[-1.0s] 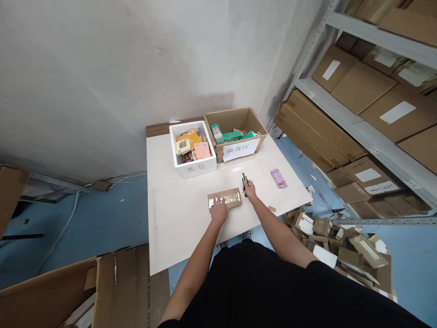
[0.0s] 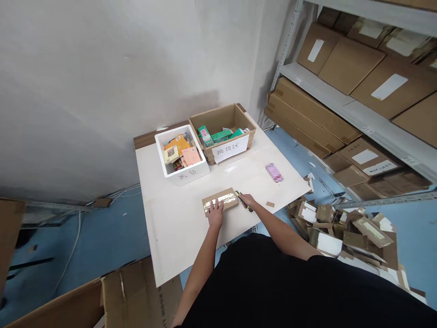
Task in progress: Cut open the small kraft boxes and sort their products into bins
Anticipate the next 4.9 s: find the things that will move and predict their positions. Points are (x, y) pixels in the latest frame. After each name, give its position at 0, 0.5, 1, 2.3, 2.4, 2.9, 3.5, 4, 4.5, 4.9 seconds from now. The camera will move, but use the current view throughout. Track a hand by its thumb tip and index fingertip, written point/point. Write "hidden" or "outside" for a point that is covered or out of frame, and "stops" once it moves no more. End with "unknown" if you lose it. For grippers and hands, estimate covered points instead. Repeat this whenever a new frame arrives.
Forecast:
small taped kraft box with white label: (220, 201) (220, 202) (220, 199) (224, 200) (224, 200) (224, 200) (236, 197) (225, 202) (220, 199) (216, 204)
black and yellow utility knife: (244, 201) (247, 203) (236, 193) (249, 197) (248, 197) (249, 200) (246, 184) (242, 196) (236, 200) (227, 205)
left hand: (222, 209)/(224, 200) (223, 209)/(224, 201) (211, 206)/(209, 197) (226, 208)/(222, 199) (227, 207)/(222, 199) (227, 206)/(221, 199) (233, 207)/(232, 200) (217, 210)/(212, 205) (220, 212)/(215, 204) (212, 209)/(203, 196)
right hand: (237, 193)/(241, 201) (239, 201)/(247, 206) (228, 200)/(235, 197) (243, 191)/(248, 199) (241, 191)/(247, 199) (244, 199)/(252, 206) (243, 184)/(245, 187) (239, 188)/(238, 194) (231, 193)/(230, 198) (221, 197)/(222, 203)

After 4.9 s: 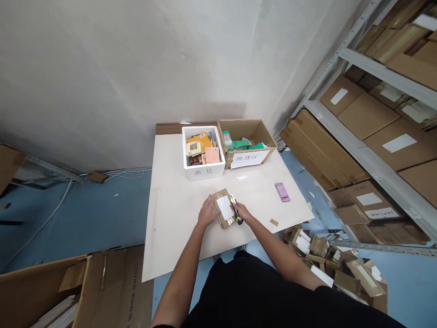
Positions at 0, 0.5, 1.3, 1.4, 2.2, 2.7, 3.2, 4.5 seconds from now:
small taped kraft box with white label: (225, 208) (226, 210) (227, 206) (228, 206) (234, 203) (232, 204) (234, 201) (240, 203)
black and yellow utility knife: (236, 211) (224, 194) (247, 235) (251, 225) (258, 203) (258, 206) (251, 199) (263, 203)
left hand: (219, 211)/(213, 197) (223, 218)/(219, 198) (224, 215)/(218, 197) (226, 214)/(220, 198) (235, 210)/(232, 201) (232, 212)/(233, 202) (227, 208)/(225, 201) (241, 210)/(237, 201)
right hand: (232, 202)/(231, 208) (221, 197)/(224, 199) (245, 235)/(247, 236) (248, 225)/(251, 229) (251, 195)/(255, 205) (251, 204)/(258, 211) (242, 199)/(248, 201) (256, 197)/(260, 207)

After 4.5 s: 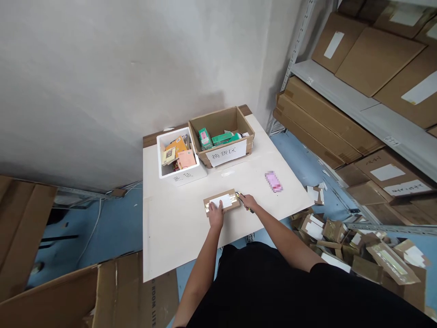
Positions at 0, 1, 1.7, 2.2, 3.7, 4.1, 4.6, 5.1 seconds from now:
small taped kraft box with white label: (222, 202) (224, 204) (223, 205) (224, 206) (204, 211) stops
black and yellow utility knife: (244, 200) (258, 205) stops
left hand: (223, 209)/(220, 201) (225, 207)/(214, 206) (213, 205)/(213, 208) (209, 206)/(204, 201) (205, 232)/(207, 230) (200, 235)/(203, 231) (203, 235)/(205, 231) (205, 233)/(206, 232)
right hand: (237, 194)/(243, 204) (235, 199)/(239, 192) (226, 202)/(234, 189) (234, 203)/(236, 189) (203, 209)/(198, 205) (200, 218)/(202, 211) (201, 210)/(202, 201) (199, 209)/(202, 203)

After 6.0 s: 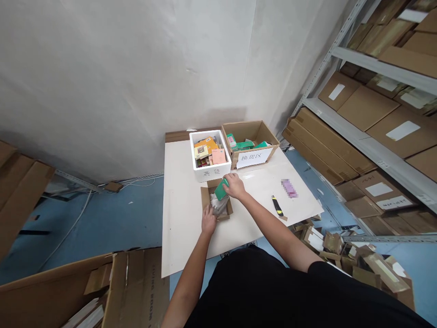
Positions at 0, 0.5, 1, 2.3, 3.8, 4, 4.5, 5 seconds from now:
small taped kraft box with white label: (216, 200) (202, 205) stops
small green product carton: (221, 190) (237, 200) (239, 196) (240, 200) stops
light blue tumbler: hidden hidden hidden (252, 169) (270, 161) (271, 162) (264, 162) (251, 168)
left hand: (218, 220)/(218, 218) (203, 224)/(202, 223) (236, 200)/(235, 191) (241, 203)/(233, 184) (279, 156)/(246, 136) (281, 156)/(248, 133) (272, 155)/(244, 132) (256, 161)/(233, 137)
right hand: (224, 184)/(223, 179) (238, 198)/(237, 193) (243, 197)/(242, 188) (253, 161)/(256, 154) (275, 172)/(270, 145) (271, 172)/(272, 143) (263, 173)/(267, 144) (249, 179)/(257, 150)

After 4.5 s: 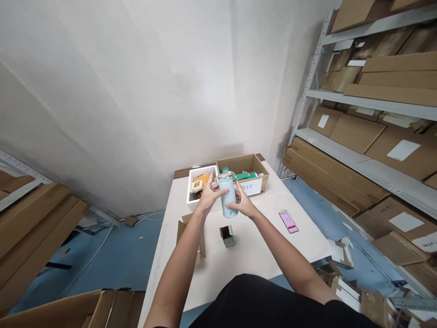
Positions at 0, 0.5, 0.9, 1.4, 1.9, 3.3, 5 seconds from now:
small taped kraft box with white label: (190, 237) (190, 237) (190, 237) (190, 237) (190, 237) (190, 237) (242, 222)
small green product carton: (227, 236) (227, 236) (227, 236) (228, 236) (228, 232) (226, 162) hidden
light blue tumbler: (228, 195) (219, 200) (219, 211) (221, 219) hidden hidden hidden
left hand: (228, 188)/(212, 170) (218, 194)/(204, 174) (217, 198)/(217, 191) (221, 214)/(218, 205) (230, 234)/(225, 226) (224, 165)/(220, 158) (232, 245)/(235, 247)
right hand: (224, 206)/(235, 178) (216, 212)/(229, 184) (218, 223)/(225, 198) (234, 229)/(232, 235) (232, 231)/(233, 239) (227, 165)/(229, 158) (250, 248)/(246, 250)

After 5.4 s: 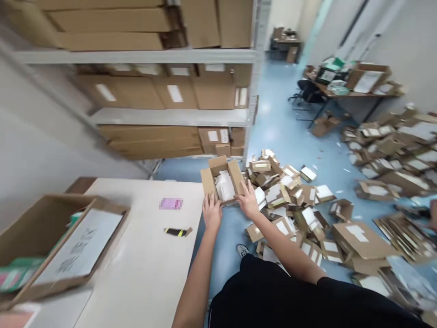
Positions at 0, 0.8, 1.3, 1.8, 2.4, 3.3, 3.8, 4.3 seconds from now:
left hand: (221, 207)/(224, 203) (259, 176)/(261, 165) (203, 206)/(199, 192) outside unknown
right hand: (238, 200)/(234, 199) (287, 176)/(286, 170) (214, 198)/(208, 187) outside unknown

